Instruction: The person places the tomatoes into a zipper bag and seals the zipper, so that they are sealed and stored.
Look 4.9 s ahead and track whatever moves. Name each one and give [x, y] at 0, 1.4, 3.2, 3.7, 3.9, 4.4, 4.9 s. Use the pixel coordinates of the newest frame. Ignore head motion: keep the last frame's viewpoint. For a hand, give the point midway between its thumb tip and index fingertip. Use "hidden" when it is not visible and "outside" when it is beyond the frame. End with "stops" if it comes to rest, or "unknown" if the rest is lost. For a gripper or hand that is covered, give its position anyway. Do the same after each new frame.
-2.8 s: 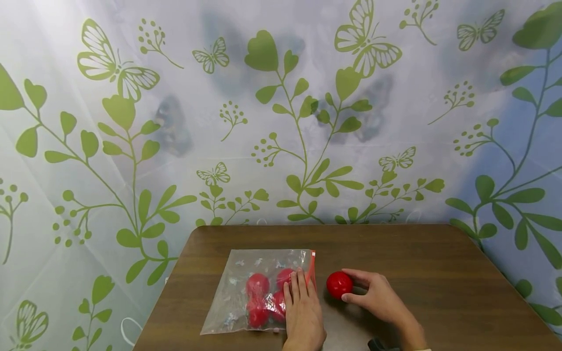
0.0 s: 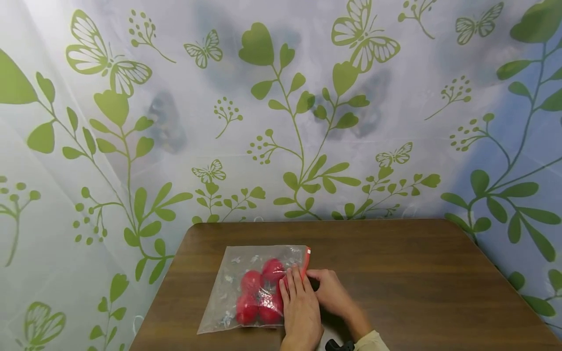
red tomato: hidden [287, 281] [291, 282] [293, 282] [301, 283] [314, 279] [314, 276]
clear plastic bag with red zipper: [257, 288] [261, 286] [271, 285] [274, 288] [281, 291] [297, 294] [302, 293]
left hand: [312, 294] [322, 284] [291, 247] [294, 246] [292, 245] [290, 245] [286, 242]
right hand: [303, 285] [333, 284] [299, 319] [306, 319] unknown

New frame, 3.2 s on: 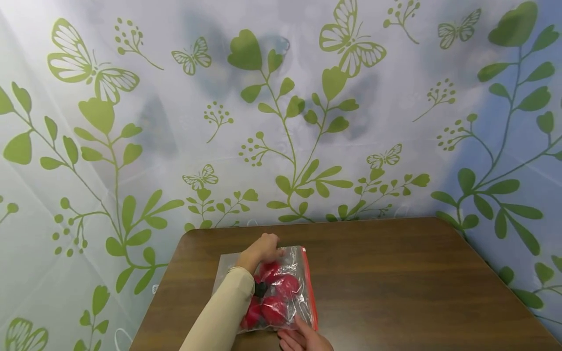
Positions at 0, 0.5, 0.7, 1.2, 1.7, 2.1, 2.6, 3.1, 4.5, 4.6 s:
red tomato: [287, 286] [289, 286] [297, 286] [310, 282] [309, 279] [300, 285] [302, 288] [309, 289] stops
clear plastic bag with red zipper: [267, 290] [270, 293] [277, 295] [293, 298] [298, 296] stops
left hand: [286, 251] [289, 250] [287, 249] [285, 249] [281, 245] [283, 242] [286, 238] [290, 239] [297, 238] [297, 238]

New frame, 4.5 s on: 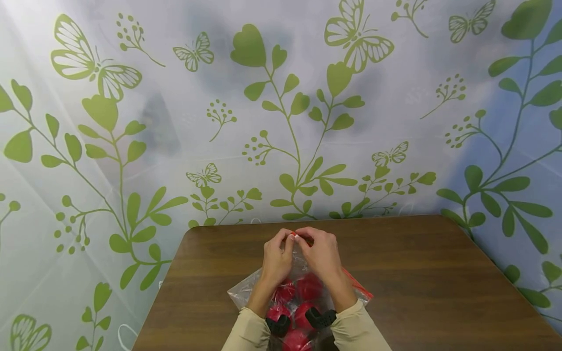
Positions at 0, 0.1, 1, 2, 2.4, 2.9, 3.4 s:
right hand: [299, 235] [299, 236] [312, 246] [362, 291] [375, 301] [378, 301] [385, 295]

